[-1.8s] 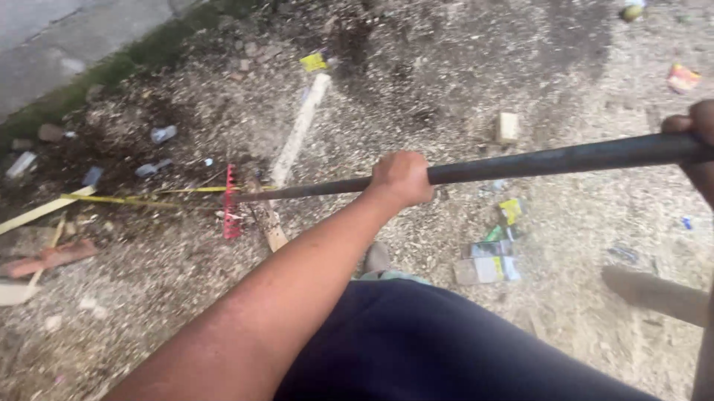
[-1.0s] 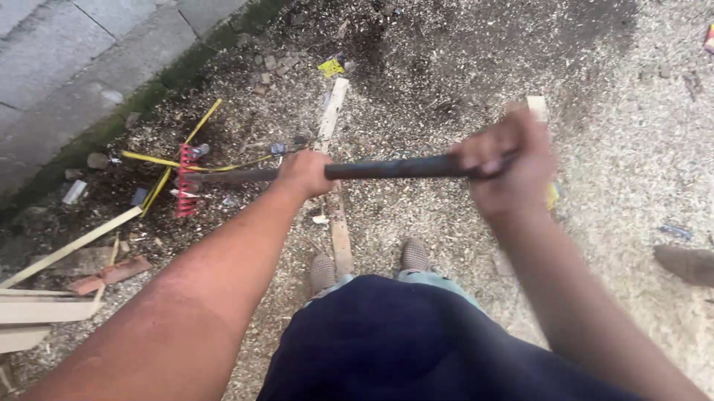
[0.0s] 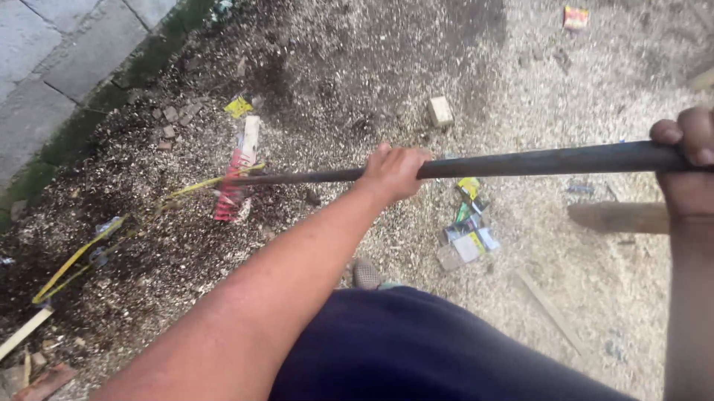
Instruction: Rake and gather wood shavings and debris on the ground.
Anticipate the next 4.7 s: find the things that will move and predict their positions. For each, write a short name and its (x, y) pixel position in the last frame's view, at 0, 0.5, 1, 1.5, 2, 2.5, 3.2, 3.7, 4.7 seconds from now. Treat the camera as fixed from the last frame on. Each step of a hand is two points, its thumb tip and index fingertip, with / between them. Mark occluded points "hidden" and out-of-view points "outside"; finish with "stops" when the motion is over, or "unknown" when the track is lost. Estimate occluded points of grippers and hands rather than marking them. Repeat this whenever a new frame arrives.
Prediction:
rake with red head: (355, 175) (230, 143) (183, 128) (265, 158) (158, 129) (222, 159) (191, 113) (317, 149) (132, 188)
long yellow plastic strap: (112, 228) outside outside outside (13, 117) outside (67, 113) (67, 113) (33, 136)
small yellow wrapper: (238, 108) (238, 108) (238, 108) (238, 108) (238, 108) (238, 108) (238, 108) (233, 84) (317, 133)
left hand: (412, 177)/(429, 168) (226, 156)/(244, 151) (248, 166)/(242, 144) (334, 200)/(339, 191) (209, 180)/(216, 169) (279, 202)/(300, 181) (236, 163)/(243, 159) (374, 187)/(381, 182) (199, 212)/(198, 208)
right hand: outside (367, 128)/(368, 170) (299, 127)/(294, 135) (451, 166)/(438, 183) (218, 184)/(216, 172) (298, 211)/(304, 206) (239, 173)/(245, 160) (406, 213)/(420, 207) (220, 211)/(217, 196)

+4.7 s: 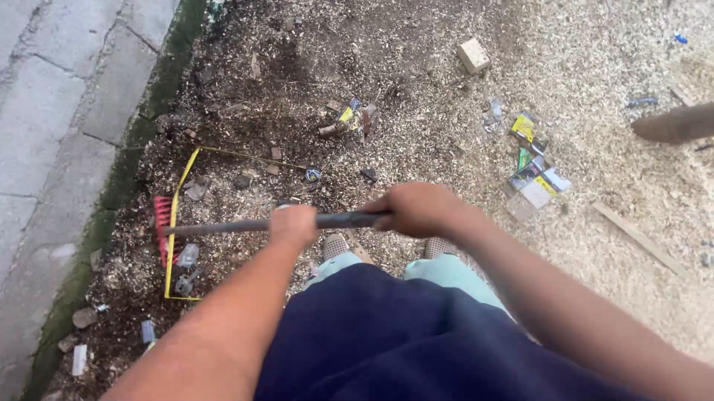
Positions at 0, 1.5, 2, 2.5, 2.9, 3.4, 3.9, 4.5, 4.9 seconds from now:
rake with red head: (262, 225) (406, 88) (571, 6) (549, 80) (466, 162) (594, 82) (566, 65) (598, 42) (607, 42)
long yellow plastic strap: (175, 200) (472, 10) (510, 19) (473, 66) (473, 66) (481, 58) (405, 92) stops
left hand: (314, 231)/(309, 226) (444, 117)/(429, 109) outside/(614, 4) (615, 60)/(593, 61) (485, 156)/(472, 154) (674, 46)/(670, 44) (608, 66)/(591, 66) (655, 36)/(654, 27) (681, 16)/(665, 17)
right hand: (374, 230)/(359, 214) (532, 71)/(492, 71) outside outside (609, 85)/(569, 88) outside outside outside outside

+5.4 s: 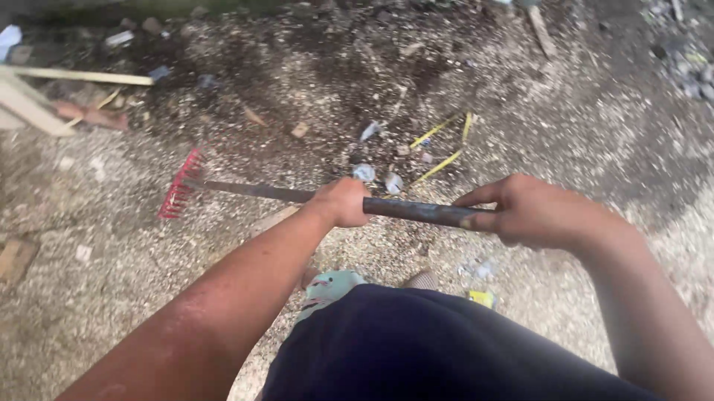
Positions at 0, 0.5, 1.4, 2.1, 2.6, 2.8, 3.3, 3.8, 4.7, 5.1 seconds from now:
rake with red head: (307, 197) (125, 228) outside outside outside outside outside outside outside outside
flat tan wood block: (13, 261) (13, 261) (13, 261) (13, 261) outside hidden hidden hidden hidden hidden
left hand: (363, 214)/(363, 213) (203, 227)/(209, 222) (23, 169)/(31, 167) outside outside outside outside outside outside (49, 240)/(54, 216)
right hand: (463, 224)/(461, 209) (240, 204)/(253, 188) (54, 121)/(81, 119) outside (17, 197)/(62, 195) outside outside outside/(47, 217) outside outside/(0, 223)

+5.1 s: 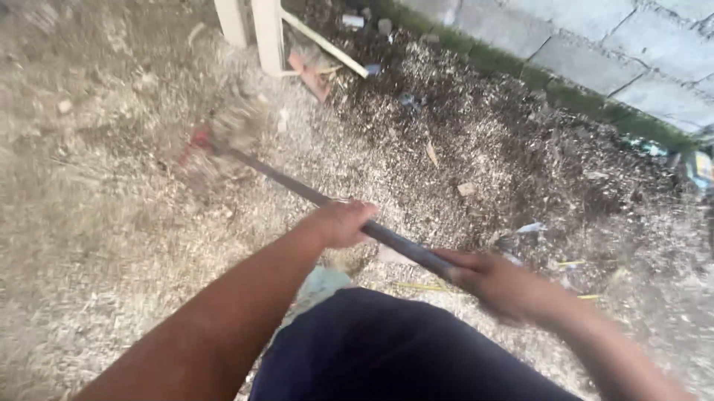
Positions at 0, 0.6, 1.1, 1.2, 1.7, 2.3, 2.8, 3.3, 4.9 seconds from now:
rake with red head: (321, 200) (316, 170) (216, 67) (229, 84) (324, 170) (379, 199) (353, 166) (410, 235) (402, 228)
reddish wood scrap: (309, 76) (309, 76) (309, 76) (309, 76) (309, 76) (309, 76) (332, 85) (361, 142) (337, 137)
orange and yellow snack wrapper: hidden hidden hidden hidden (312, 167) (312, 167) (312, 167) hidden (265, 214)
left hand: (372, 241)/(374, 216) (353, 220)/(351, 211) (237, 121)/(244, 106) (237, 137)/(249, 121) (347, 210)/(363, 194) (401, 253)/(402, 251) (352, 218)/(371, 203) (444, 290)/(441, 281) (492, 271)/(482, 267)
right hand: (437, 268)/(428, 247) (436, 260)/(440, 249) (255, 112)/(256, 108) (268, 125)/(265, 112) (419, 267)/(413, 253) (505, 355)/(496, 329) (416, 281)/(416, 256) outside/(583, 390) outside

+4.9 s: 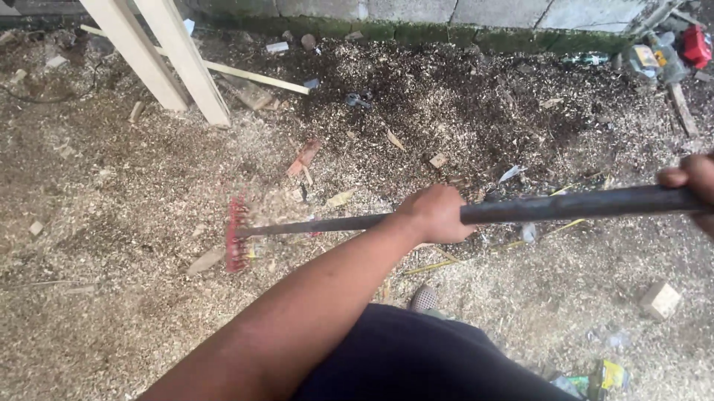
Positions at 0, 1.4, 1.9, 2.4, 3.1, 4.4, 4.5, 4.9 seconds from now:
rake with red head: (379, 221) (389, 220) (470, 217) (300, 186) (321, 204) (440, 190) (398, 165) (342, 164)
orange and yellow snack wrapper: (250, 255) (274, 252) hidden hidden hidden hidden hidden hidden
left hand: (466, 229)/(458, 229) (447, 215)/(451, 201) (583, 234)/(585, 230) (369, 211)/(372, 203) (326, 214)/(321, 206) (513, 229)/(506, 219) (452, 205)/(444, 195) (334, 186)/(335, 183)
right hand: outside (618, 124)/(642, 150) unknown

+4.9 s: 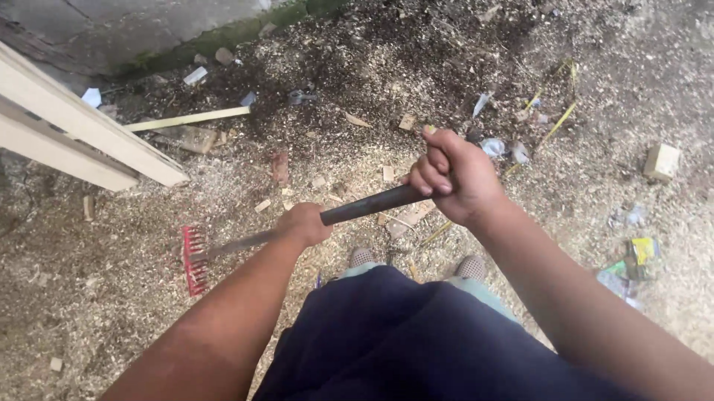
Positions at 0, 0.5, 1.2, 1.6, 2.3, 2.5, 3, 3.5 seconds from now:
rake with red head: (330, 216) (448, 183) (650, 165) (667, 171) (480, 178) (517, 167) outside outside
reddish wood scrap: (280, 167) (280, 167) (280, 167) (280, 167) (280, 167) (280, 167) outside (682, 133)
left hand: (330, 228)/(328, 223) (425, 201)/(417, 194) outside outside/(701, 177) (454, 196)/(436, 187) (472, 184)/(464, 177) (685, 155)/(670, 151) (682, 162)/(654, 152)
right hand: (432, 129)/(452, 163) (611, 78)/(643, 117) outside outside (662, 117)/(682, 158) outside outside outside

